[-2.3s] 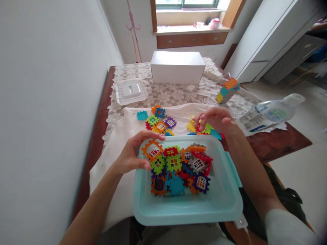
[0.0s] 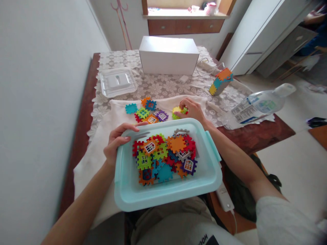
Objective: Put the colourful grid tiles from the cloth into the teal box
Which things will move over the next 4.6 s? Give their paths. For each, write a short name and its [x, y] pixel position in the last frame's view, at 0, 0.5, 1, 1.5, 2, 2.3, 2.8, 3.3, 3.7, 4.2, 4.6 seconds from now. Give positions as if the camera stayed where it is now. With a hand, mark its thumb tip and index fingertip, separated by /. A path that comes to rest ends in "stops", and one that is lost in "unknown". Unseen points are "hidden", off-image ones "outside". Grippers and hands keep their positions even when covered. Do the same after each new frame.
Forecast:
yellow and green tiles: [179, 112] [193, 106] [162, 167] stops
red and green grid tiles: hidden hidden [181, 112] [186, 106] [175, 167] stops
green and red window tiles: hidden hidden hidden [179, 116] [179, 116] [179, 116] [181, 115] [186, 108] [194, 112] [172, 148] [172, 148]
right hand: [175, 112]/[182, 111] [204, 110]/[195, 107] [176, 117]/[174, 111] [179, 108]/[184, 106] [209, 122]/[193, 123] [178, 118]/[175, 114] [180, 121]/[177, 117] [181, 107]/[181, 104] [193, 108]/[185, 101] [178, 116]/[174, 110] [181, 121]/[177, 120]

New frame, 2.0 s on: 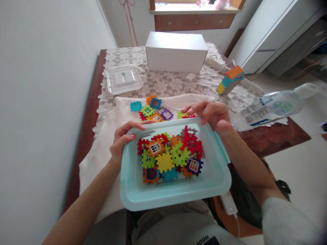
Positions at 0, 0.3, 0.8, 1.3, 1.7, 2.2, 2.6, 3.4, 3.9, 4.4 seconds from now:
green and red window tiles: [185, 116] [184, 115] [186, 114] [192, 107] [202, 112] [177, 148] stops
right hand: [219, 124]/[201, 123] [183, 117]/[180, 113] [185, 120]/[182, 116] [187, 106]/[187, 103] [201, 107]/[192, 100] [183, 115]/[180, 109] [186, 120]/[181, 119] [185, 124]/[179, 118] [180, 121]/[175, 116] [180, 122]/[176, 117]

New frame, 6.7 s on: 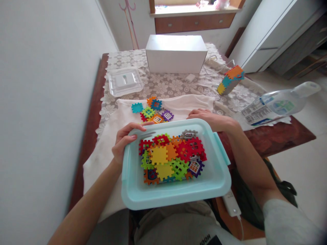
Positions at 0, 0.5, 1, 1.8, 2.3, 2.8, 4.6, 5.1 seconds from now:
red tile: hidden hidden hidden [206, 115] [176, 147] stops
right hand: [192, 130]/[188, 128] [191, 129]/[192, 127] [190, 128]/[194, 127] [207, 111]/[204, 104] [200, 126]/[195, 120] unknown

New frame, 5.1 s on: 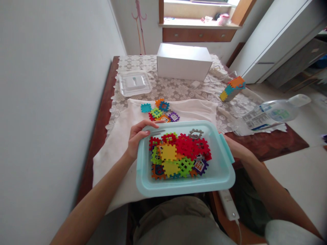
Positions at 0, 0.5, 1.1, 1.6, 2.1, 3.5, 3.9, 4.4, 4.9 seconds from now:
blue, red and yellow tiles: hidden hidden [200, 112] [202, 121] [199, 128] hidden hidden hidden hidden
right hand: [206, 146]/[204, 145] [201, 134]/[197, 131] [201, 110]/[201, 103] [208, 125]/[198, 121] [202, 121]/[192, 124] [185, 109]/[191, 116] [180, 115]/[188, 121] [190, 124]/[186, 121] [182, 118]/[182, 116]

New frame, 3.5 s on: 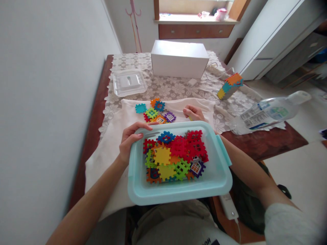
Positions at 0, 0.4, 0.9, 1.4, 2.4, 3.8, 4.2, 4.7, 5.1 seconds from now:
teal, yellow and blue tiles: hidden [187, 116] [191, 119] [183, 116] [193, 105] [189, 108] [187, 109] stops
left hand: [143, 136]/[151, 131] [143, 136]/[151, 131] [143, 137]/[151, 131] [143, 136]/[151, 131] [143, 136]/[150, 131] [141, 122]/[142, 121] [148, 110]/[139, 106] [141, 111]/[141, 106] [142, 108]/[142, 109]
right hand: [181, 109]/[187, 116] [176, 115]/[184, 121] [187, 125]/[183, 122] [178, 118]/[179, 116] [189, 103]/[190, 103] [185, 110]/[186, 105] [182, 111]/[183, 108] stops

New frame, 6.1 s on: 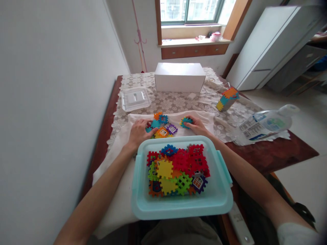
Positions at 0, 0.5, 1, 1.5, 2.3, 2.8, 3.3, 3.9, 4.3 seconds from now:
teal and green tiles: [153, 126] [150, 127] [144, 129] [145, 135] [145, 129] stops
left hand: [155, 127]/[152, 123] [151, 127]/[149, 122] [147, 128]/[149, 125] [150, 136]/[152, 133] [146, 131]/[146, 124] [147, 131]/[145, 130] stops

